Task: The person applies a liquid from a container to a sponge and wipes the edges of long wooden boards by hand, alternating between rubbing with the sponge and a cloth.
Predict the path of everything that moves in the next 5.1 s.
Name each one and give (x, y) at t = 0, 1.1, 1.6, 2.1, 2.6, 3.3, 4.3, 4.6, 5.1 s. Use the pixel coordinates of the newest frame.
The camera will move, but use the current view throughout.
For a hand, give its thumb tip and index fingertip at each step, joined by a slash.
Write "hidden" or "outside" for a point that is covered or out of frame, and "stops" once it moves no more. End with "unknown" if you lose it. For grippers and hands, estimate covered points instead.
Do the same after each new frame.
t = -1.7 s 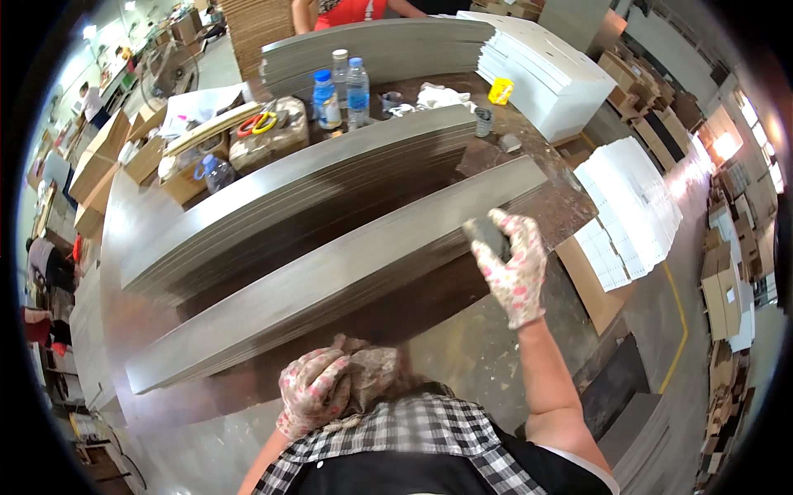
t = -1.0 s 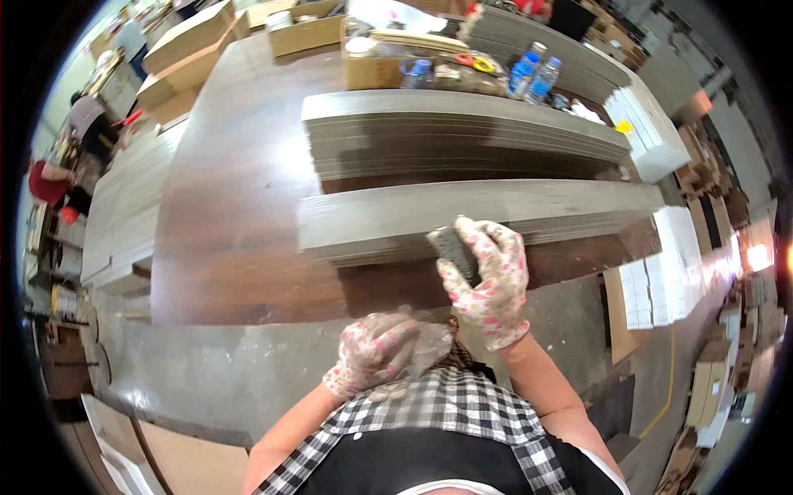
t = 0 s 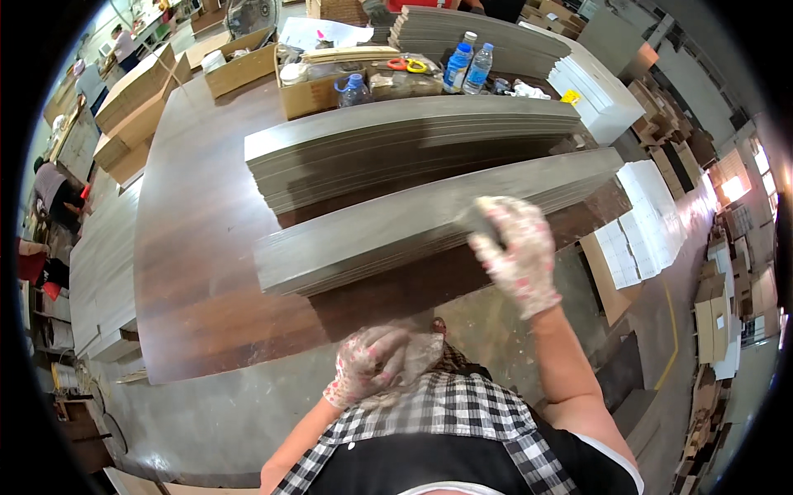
dark sanding sponge: (481, 223) (600, 148) (550, 153) (549, 153) (557, 146) (456, 166) (567, 138) (613, 145) (656, 132)
stained whitish cloth: (415, 355) (550, 184) (261, 265) (216, 311) (440, 192) (450, 201) (534, 162) (594, 150) (628, 137)
long grey wooden board: (434, 205) (434, 205) (434, 205) (434, 205) (434, 205) (434, 205) (475, 205) (500, 195) (490, 192)
left hand: (400, 349)/(405, 335) (543, 214)/(557, 190) (260, 284)/(246, 266) (199, 281)/(189, 270) (499, 192)/(501, 163) (391, 192)/(391, 148) (434, 219)/(420, 169) (432, 216)/(415, 180) (465, 218)/(475, 148)
right hand: (468, 241)/(475, 205) (604, 159)/(607, 136) (558, 154)/(554, 130) (558, 152)/(554, 131) (565, 152)/(564, 131) (461, 186)/(466, 136) (564, 150)/(571, 120) (610, 144)/(619, 131) (650, 128)/(664, 123)

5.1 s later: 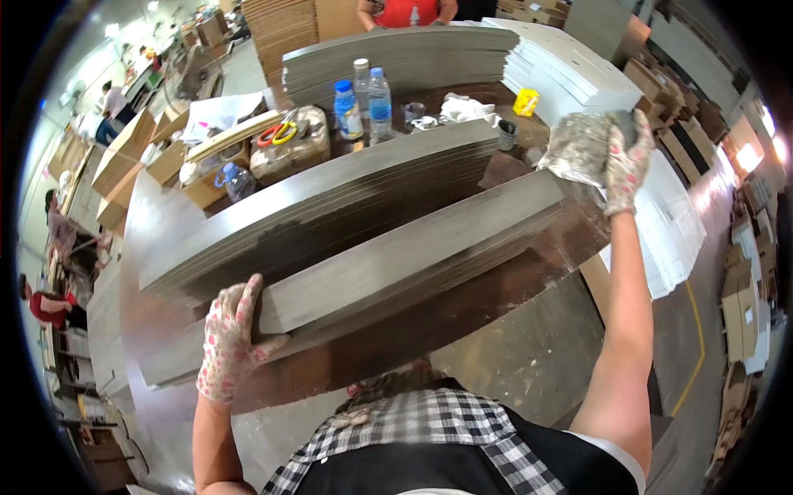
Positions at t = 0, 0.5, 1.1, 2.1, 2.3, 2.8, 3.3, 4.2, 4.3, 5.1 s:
dark sanding sponge: (624, 129) (663, 126) (371, 226) (155, 335) (149, 334) (206, 306) (277, 278) (477, 203) (544, 179) (577, 195)
stained whitish cloth: (579, 148) (599, 148) (309, 350) (271, 392) (274, 393) (270, 399) (265, 395) (365, 348) stops
long grey wooden board: (396, 256) (392, 268) (319, 177) stops
left hand: (277, 339)/(256, 273) (293, 351)/(279, 286) (312, 367)/(289, 339) (275, 414)/(265, 386) (278, 416)/(266, 387) (269, 416)/(258, 392) (269, 415)/(258, 398) (367, 349)/(368, 313) (368, 352)/(368, 312) (355, 339)/(345, 308)
right hand: (613, 125)/(637, 111) (655, 126)/(677, 111) (374, 257)/(376, 182) (159, 346)/(150, 327) (154, 347)/(146, 327) (210, 322)/(200, 297) (270, 300)/(264, 270) (479, 216)/(463, 196) (541, 189)/(529, 173) (578, 206)/(574, 184)

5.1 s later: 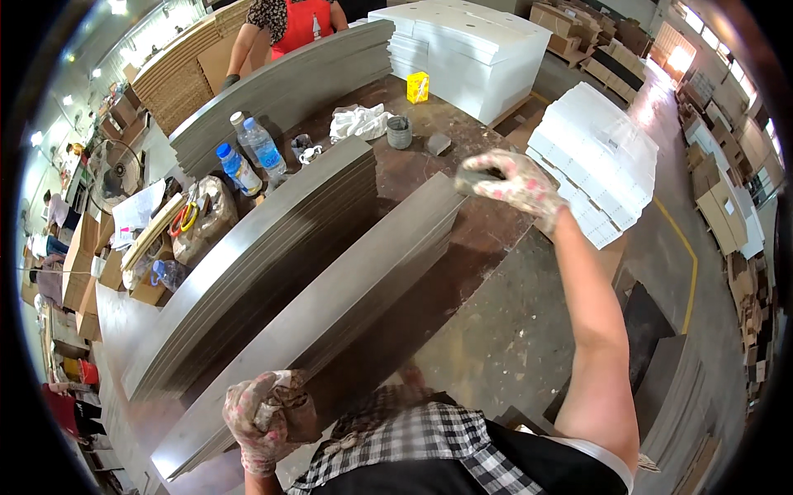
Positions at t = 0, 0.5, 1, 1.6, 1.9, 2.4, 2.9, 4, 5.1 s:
dark sanding sponge: (476, 181) (453, 229) (230, 433) (173, 474) (224, 433) (478, 208) (231, 345) (252, 328) (329, 247)
stained whitish cloth: (292, 411) (305, 432) (258, 488) outside (256, 493) (315, 435) (242, 393) (169, 451) (326, 299)
long grey wooden board: (320, 303) (320, 303) (320, 303) (320, 303) (320, 303) (320, 303) (320, 303) (320, 303) (331, 322)
left hand: (279, 409)/(267, 381) (301, 437)/(292, 413) (263, 493)/(244, 473) outside (260, 494)/(242, 480) (312, 441)/(308, 416) (247, 416)/(215, 387) (167, 460)/(151, 448) (200, 422)/(187, 402)
right hand: (479, 194)/(470, 169) (445, 241)/(453, 210) (242, 439)/(215, 423) (189, 480)/(166, 471) (239, 440)/(210, 424) (479, 221)/(479, 191) (243, 352)/(227, 303) (254, 340)/(241, 292) (337, 261)/(325, 207)

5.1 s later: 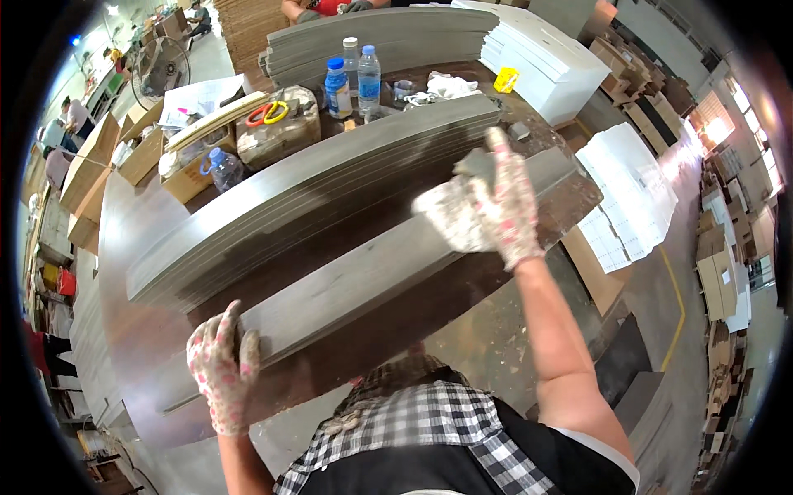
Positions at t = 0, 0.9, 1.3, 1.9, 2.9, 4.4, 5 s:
dark sanding sponge: (478, 167) (605, 102) (554, 116) (292, 233) (152, 368) (307, 268) (548, 137)
stained whitish cloth: (456, 214) (586, 137) (533, 173) (309, 321) (248, 439) (353, 395) (388, 335)
long grey wooden board: (372, 267) (371, 263) (108, 305) (148, 366) (131, 358) stops
left hand: (244, 334)/(233, 305) (318, 334)/(275, 269) (143, 404)/(105, 401) (150, 390)/(132, 395) (252, 439)/(237, 407) (353, 382)/(346, 369) (378, 311)/(370, 305)
right hand: (476, 183)/(494, 132) (596, 106)/(617, 90) unknown

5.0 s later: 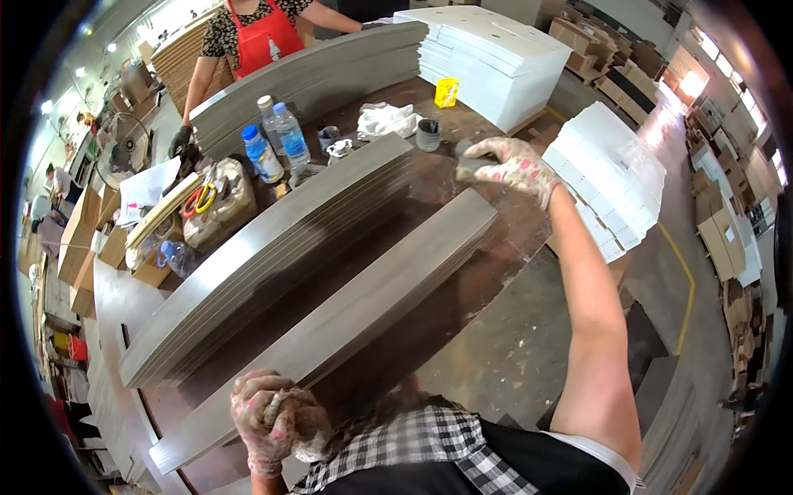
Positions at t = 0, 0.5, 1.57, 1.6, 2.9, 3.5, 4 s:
dark sanding sponge: (475, 165) (526, 209) (170, 459) (176, 463) (469, 255) (279, 315) (306, 292)
stained whitish cloth: (304, 423) (308, 419) outside outside (315, 461) (262, 394) (135, 479)
left hand: (292, 403)/(284, 399) (296, 403)/(288, 396) outside/(227, 492) outside/(226, 491) (306, 445)/(300, 435) (266, 397)/(244, 363) (132, 485)/(125, 463)
right hand: (478, 177)/(473, 156) (521, 223)/(526, 197) (188, 468)/(164, 458) (189, 468)/(166, 458) (473, 267)/(476, 240) (289, 330)/(288, 279) (305, 307)/(309, 258)

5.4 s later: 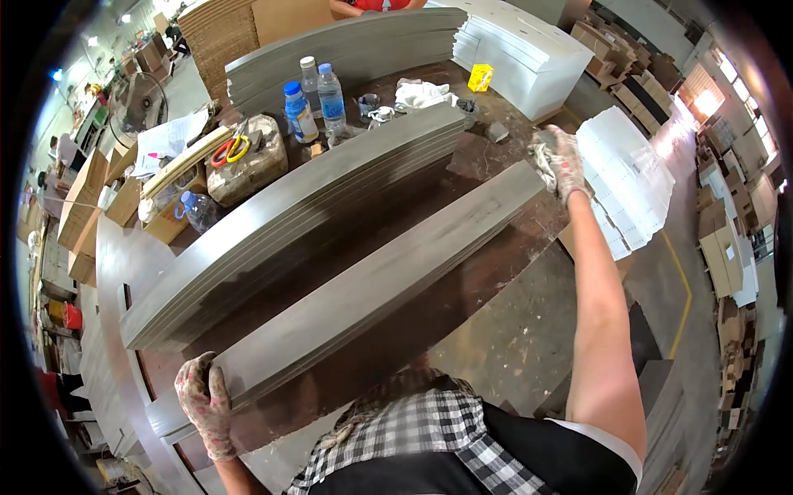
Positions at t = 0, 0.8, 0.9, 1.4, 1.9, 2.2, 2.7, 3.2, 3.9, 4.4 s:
dark sanding sponge: (545, 140) (588, 145) (556, 150) (257, 289) (208, 370) (154, 409) (183, 375) (339, 272) (430, 207) (530, 165)
stained whitish cloth: (543, 162) (555, 173) (521, 195) (270, 346) (286, 437) (284, 434) (288, 436) (295, 442) (368, 359) (362, 363)
long grey wooden board: (378, 278) (360, 284) (355, 276) (271, 193) stops
left hand: (212, 370)/(206, 359) (290, 391)/(261, 328) (293, 381)/(256, 321) (304, 382)/(270, 359) (290, 446)/(272, 426) (294, 446)/(274, 430) (291, 442)/(275, 426) (297, 445)/(282, 423) (367, 355)/(352, 338) (352, 346)/(333, 336)
right hand: (538, 143)/(546, 123) (572, 154)/(603, 125) (534, 172)/(569, 125) (268, 320)/(258, 255) (217, 382)/(192, 353) (163, 418)/(145, 395) (192, 388)/(176, 363) (335, 297)/(313, 264) (452, 213)/(426, 189) (535, 174)/(524, 150)

